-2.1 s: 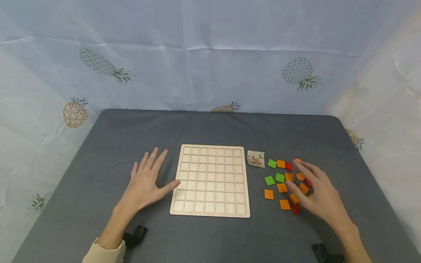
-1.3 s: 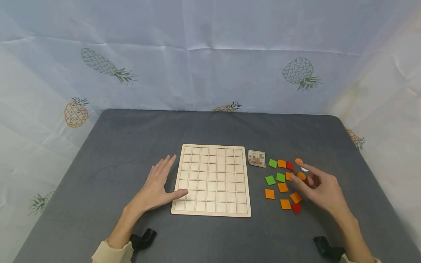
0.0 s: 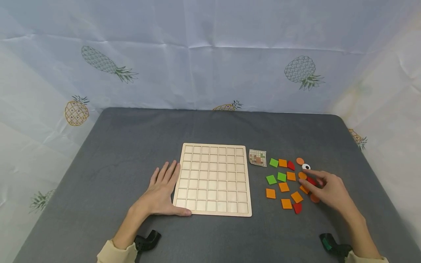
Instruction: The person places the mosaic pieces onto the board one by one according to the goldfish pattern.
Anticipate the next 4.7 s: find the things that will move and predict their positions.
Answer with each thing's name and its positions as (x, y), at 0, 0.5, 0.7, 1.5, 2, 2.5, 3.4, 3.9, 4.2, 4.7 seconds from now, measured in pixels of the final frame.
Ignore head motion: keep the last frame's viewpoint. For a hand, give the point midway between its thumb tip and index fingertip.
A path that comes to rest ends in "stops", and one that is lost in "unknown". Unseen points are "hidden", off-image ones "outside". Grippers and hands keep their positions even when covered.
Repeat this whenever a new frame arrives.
round orange mosaic piece: (303, 176) (302, 176) (303, 176) (303, 174) (295, 169) (282, 167) (240, 168) (204, 178) (190, 180) (182, 182)
right hand: (303, 179) (304, 179) (304, 179) (304, 176) (296, 173) (283, 171) (238, 172) (200, 181) (187, 183) (178, 185)

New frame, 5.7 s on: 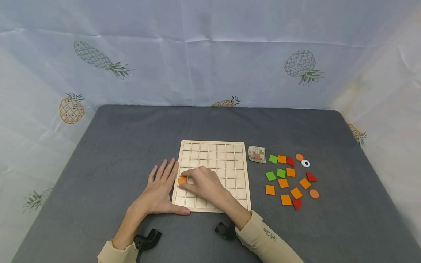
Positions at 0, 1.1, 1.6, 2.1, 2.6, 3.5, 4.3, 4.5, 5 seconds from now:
right hand: (178, 184) (182, 178) (208, 184) (256, 184) (298, 186) (310, 190) (315, 197) stops

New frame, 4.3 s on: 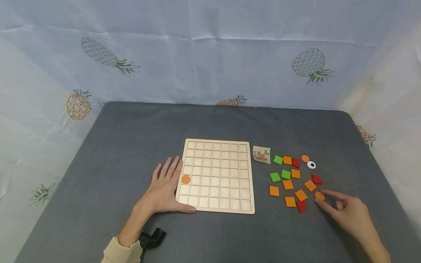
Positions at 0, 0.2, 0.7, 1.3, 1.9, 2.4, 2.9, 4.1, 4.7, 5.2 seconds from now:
round orange mosaic piece: (320, 196) (319, 196) (320, 195) (310, 183) (280, 168) (258, 165) (228, 161) (189, 160) stops
right hand: (321, 199) (320, 199) (320, 197) (311, 185) (280, 170) (256, 167) (227, 163) (186, 161) stops

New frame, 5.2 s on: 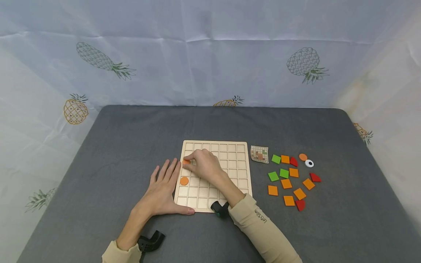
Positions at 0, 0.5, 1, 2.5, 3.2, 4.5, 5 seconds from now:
right hand: (181, 163) (182, 164) (182, 164) (229, 147) (288, 147) (304, 157) (305, 158)

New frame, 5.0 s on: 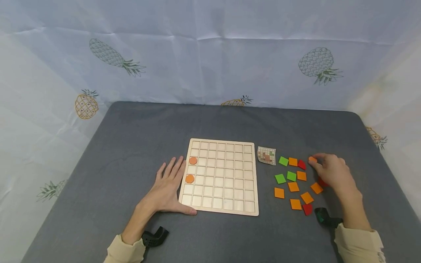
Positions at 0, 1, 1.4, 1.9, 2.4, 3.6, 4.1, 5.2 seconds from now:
round orange mosaic piece: (312, 160) (313, 158) (300, 153) (264, 154) (228, 163) (198, 189) stops
right hand: (314, 162) (314, 159) (300, 154) (262, 156) (225, 166) (194, 192) stops

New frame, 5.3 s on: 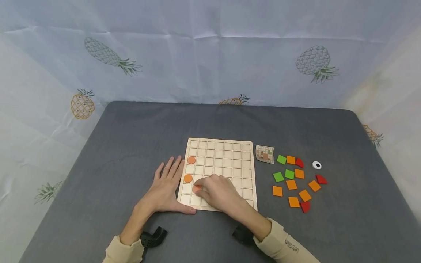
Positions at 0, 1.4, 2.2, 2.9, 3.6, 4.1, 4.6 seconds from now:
red quarter-circle mosaic piece: (305, 207) (305, 207) (305, 207) (303, 204) (300, 201) (281, 197) (253, 192)
right hand: (193, 192) (269, 177) (308, 215) (301, 210) (300, 206) (280, 202) (252, 198)

